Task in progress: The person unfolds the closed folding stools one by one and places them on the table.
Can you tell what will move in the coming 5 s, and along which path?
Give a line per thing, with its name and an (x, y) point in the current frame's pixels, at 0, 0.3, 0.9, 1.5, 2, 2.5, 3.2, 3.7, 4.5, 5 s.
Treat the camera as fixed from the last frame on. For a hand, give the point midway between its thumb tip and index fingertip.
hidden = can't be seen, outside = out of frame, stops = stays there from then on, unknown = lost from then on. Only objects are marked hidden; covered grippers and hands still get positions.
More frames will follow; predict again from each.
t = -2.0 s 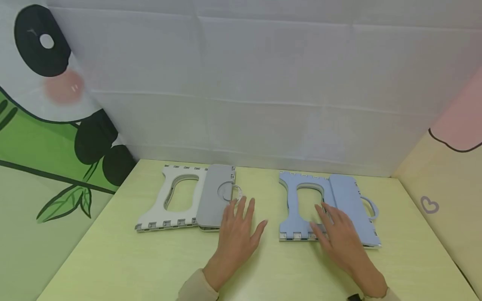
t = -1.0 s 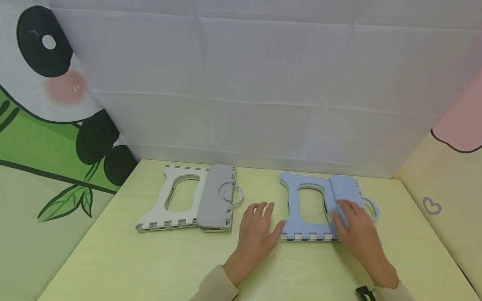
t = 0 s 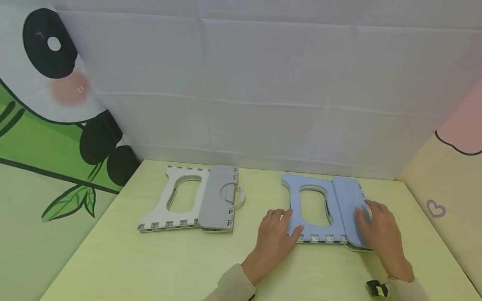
blue and white folding stool: (333, 211) (333, 211) (333, 211) (333, 211) (333, 211) (334, 211) (334, 212) (337, 211) (340, 209) (343, 205)
left hand: (289, 218) (293, 217) (299, 220) (304, 231) (303, 232) (305, 233) (306, 234) (308, 234) (314, 234) (318, 232)
right hand: (354, 206) (361, 206) (369, 208) (368, 207) (367, 207) (367, 209) (368, 210) (373, 205) (381, 197) (383, 190)

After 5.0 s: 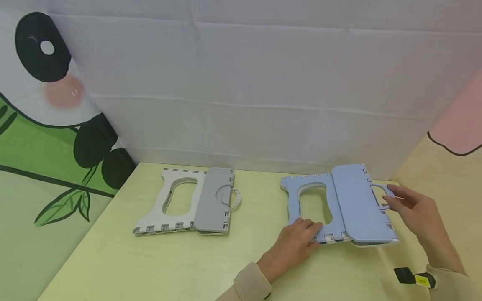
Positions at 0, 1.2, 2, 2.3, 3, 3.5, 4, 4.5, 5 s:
blue and white folding stool: (337, 207) (341, 206) (344, 206) stops
left hand: (313, 234) (316, 241) (316, 245) (317, 248) (321, 251) (323, 251) (327, 253) stops
right hand: (377, 191) (382, 185) (382, 180) (382, 179) (380, 176) (377, 173) (371, 172) (364, 171) (358, 169)

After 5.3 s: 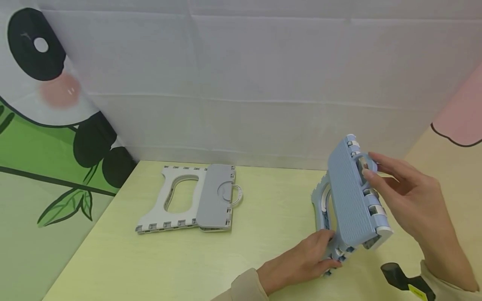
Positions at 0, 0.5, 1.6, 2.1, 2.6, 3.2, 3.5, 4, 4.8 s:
right hand: (360, 165) (354, 164) (365, 181) (364, 197) (360, 211) (355, 223) (353, 225) (347, 231) (337, 241)

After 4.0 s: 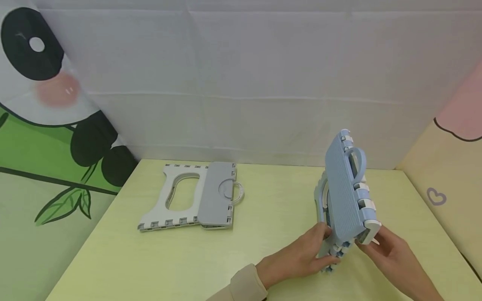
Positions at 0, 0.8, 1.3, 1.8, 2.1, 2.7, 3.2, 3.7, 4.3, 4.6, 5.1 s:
left hand: (330, 245) (329, 245) (329, 244) (328, 245) (329, 245) (327, 244) (326, 244) (324, 245) (322, 245) stops
right hand: (348, 228) (339, 238) (336, 238) (334, 237) (333, 238) (333, 238) (336, 239) (339, 238) (343, 238) (347, 239) (351, 239)

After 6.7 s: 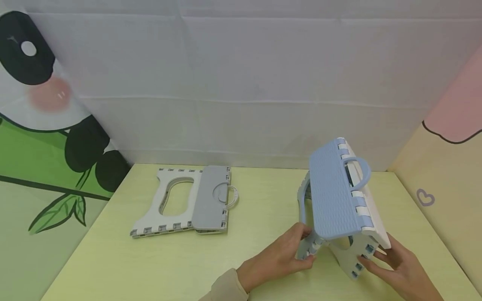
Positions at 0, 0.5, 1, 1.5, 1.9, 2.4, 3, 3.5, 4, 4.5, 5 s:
left hand: (305, 243) (304, 244) (302, 243) (301, 243) (300, 242) (300, 242) (300, 242) (300, 241) (299, 241) (297, 236) (295, 227)
right hand: (354, 241) (356, 242) (357, 242) (360, 242) (360, 243) (361, 243) (362, 243) (361, 244) (364, 246) (371, 246) (381, 241)

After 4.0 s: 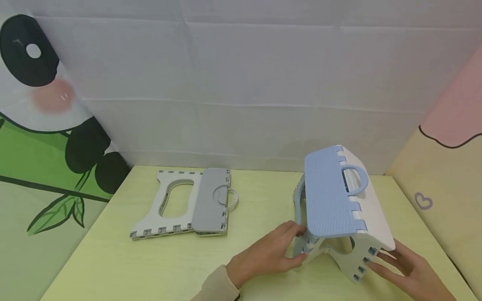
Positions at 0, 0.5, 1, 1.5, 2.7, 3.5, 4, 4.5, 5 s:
left hand: (298, 243) (296, 238) (294, 229) (293, 220) (320, 227) (326, 228) stops
right hand: (362, 248) (368, 248) (378, 243) (388, 233) (372, 233) stops

